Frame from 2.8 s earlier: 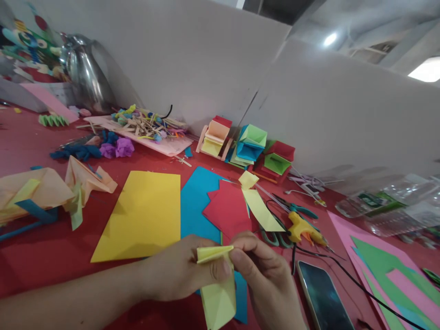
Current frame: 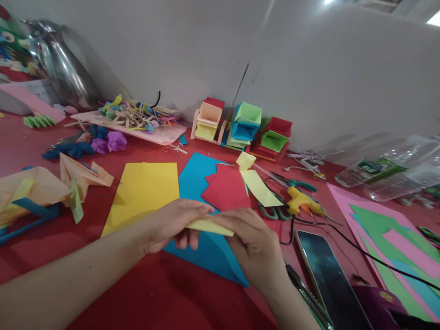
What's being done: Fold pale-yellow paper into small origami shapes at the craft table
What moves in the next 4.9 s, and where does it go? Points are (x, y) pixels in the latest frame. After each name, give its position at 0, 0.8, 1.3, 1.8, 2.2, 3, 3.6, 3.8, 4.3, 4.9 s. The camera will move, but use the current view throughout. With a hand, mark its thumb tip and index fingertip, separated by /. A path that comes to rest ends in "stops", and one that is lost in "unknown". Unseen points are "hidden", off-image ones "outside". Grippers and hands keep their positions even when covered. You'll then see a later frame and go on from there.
pale-yellow folded origami paper: (210, 226) (220, 223) (219, 229) (215, 235) (222, 231) (217, 215) (219, 211) (215, 212) (215, 216) (215, 227)
left hand: (210, 202)/(213, 214) (219, 213)/(215, 222) (215, 211)/(210, 227) (217, 216)/(206, 231) (222, 232)/(219, 232) (213, 219)/(213, 217) (217, 219)/(214, 208) (216, 224)/(215, 212) (218, 222)/(216, 213) (218, 218)/(214, 230)
right hand: (224, 227)/(209, 218) (227, 215)/(225, 223) (225, 216)/(227, 223) (221, 221)/(219, 225) (226, 216)/(223, 221) (212, 225)/(219, 206) (219, 226)/(227, 202) (216, 227)/(224, 201) (228, 214)/(228, 205) (223, 220)/(221, 221)

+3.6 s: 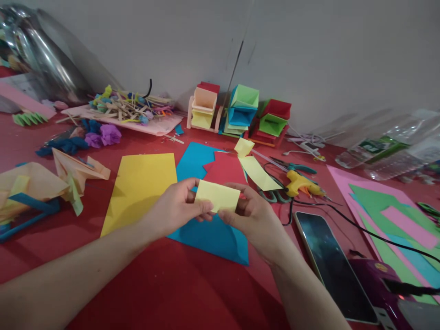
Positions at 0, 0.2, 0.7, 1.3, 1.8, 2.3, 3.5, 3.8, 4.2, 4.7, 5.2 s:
pale-yellow folded origami paper: (217, 196) (214, 197) (214, 200) (214, 211) (213, 216) (203, 197) (214, 214) (215, 225) (195, 181) (220, 194) (225, 199)
left hand: (216, 203)/(213, 193) (215, 208)/(214, 197) (216, 206)/(215, 198) (216, 202)/(213, 214) (214, 200)/(212, 214) (196, 175)/(195, 191) (213, 196)/(208, 209) (216, 203)/(205, 218) (190, 167)/(188, 181) (212, 197)/(207, 204) (213, 199)/(211, 205)
right hand: (218, 210)/(225, 187) (215, 211)/(223, 186) (226, 197)/(226, 190) (221, 203)/(219, 205) (218, 204)/(216, 207) (234, 192)/(231, 192) (220, 203)/(221, 207) (215, 206)/(217, 213) (231, 194)/(230, 199) (216, 205)/(211, 194) (213, 211)/(212, 206)

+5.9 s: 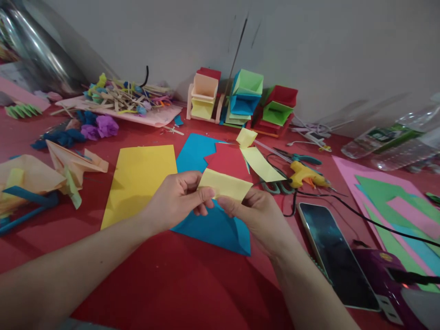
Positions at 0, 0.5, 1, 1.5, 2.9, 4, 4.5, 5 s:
left hand: (217, 191)/(215, 193) (212, 181)/(209, 186) (212, 192)/(215, 204) (205, 176)/(208, 191) (208, 185)/(204, 180) (213, 191)/(214, 183) (213, 192)/(213, 192) (211, 188)/(213, 188)
right hand: (218, 199)/(214, 189) (223, 195)/(219, 190) (222, 199)/(222, 209) (228, 192)/(228, 204) (230, 191)/(226, 167) (225, 193)/(226, 196) stops

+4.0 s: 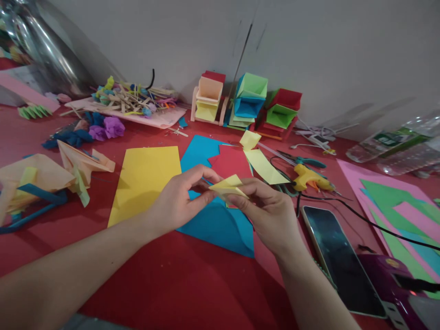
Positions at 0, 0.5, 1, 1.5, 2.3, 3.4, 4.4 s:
pale-yellow folded origami paper: (228, 187) (229, 186) (229, 193) (225, 198) (237, 211) (212, 191) (217, 192)
left hand: (218, 192)/(220, 185) (218, 193)/(219, 193) (216, 189)/(218, 189) (220, 193)/(216, 202) (224, 197)/(224, 206) (212, 174)/(212, 184) (223, 202)/(218, 173)
right hand: (230, 194)/(231, 198) (230, 196)/(233, 198) (230, 194)/(233, 199) (228, 192)/(229, 187) (238, 188)/(237, 195) (215, 205)/(216, 202) (234, 188)/(234, 175)

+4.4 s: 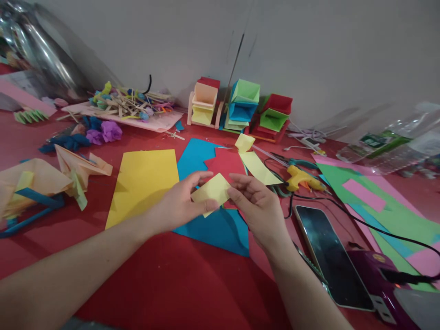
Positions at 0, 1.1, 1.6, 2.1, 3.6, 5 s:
pale-yellow folded origami paper: (212, 192) (211, 182) (219, 180) (228, 216) (212, 206) (194, 235)
left hand: (218, 202)/(213, 175) (200, 180)/(214, 180) (201, 180)/(208, 180) (214, 189)/(215, 206) (205, 177)/(200, 195) (220, 212)/(196, 219)
right hand: (228, 189)/(228, 177) (228, 190)/(226, 179) (241, 182)/(235, 174) (220, 204)/(212, 193) (224, 196)/(218, 186) (216, 202)/(216, 202)

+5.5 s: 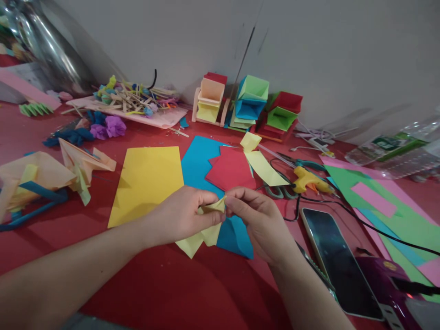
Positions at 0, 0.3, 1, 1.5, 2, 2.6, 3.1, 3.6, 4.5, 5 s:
pale-yellow folded origami paper: (205, 229) (202, 233) (196, 240) (196, 240) (195, 244) (205, 217) stops
left hand: (225, 214)/(201, 218) (225, 216)/(201, 217) (223, 214)/(199, 212) (224, 213)/(200, 214) (227, 211)/(204, 216) (236, 186)/(225, 192) (228, 183)/(213, 191) (229, 183)/(218, 191) (228, 182)/(216, 190) (235, 201)/(224, 195)
right hand: (226, 197)/(227, 204) (226, 196)/(227, 203) (223, 195)/(224, 205) (223, 199)/(223, 201) (226, 197)/(225, 202) (229, 199)/(232, 206) (227, 203)/(228, 210) (224, 209)/(227, 210) (220, 220)/(227, 212) (223, 221)/(231, 215)

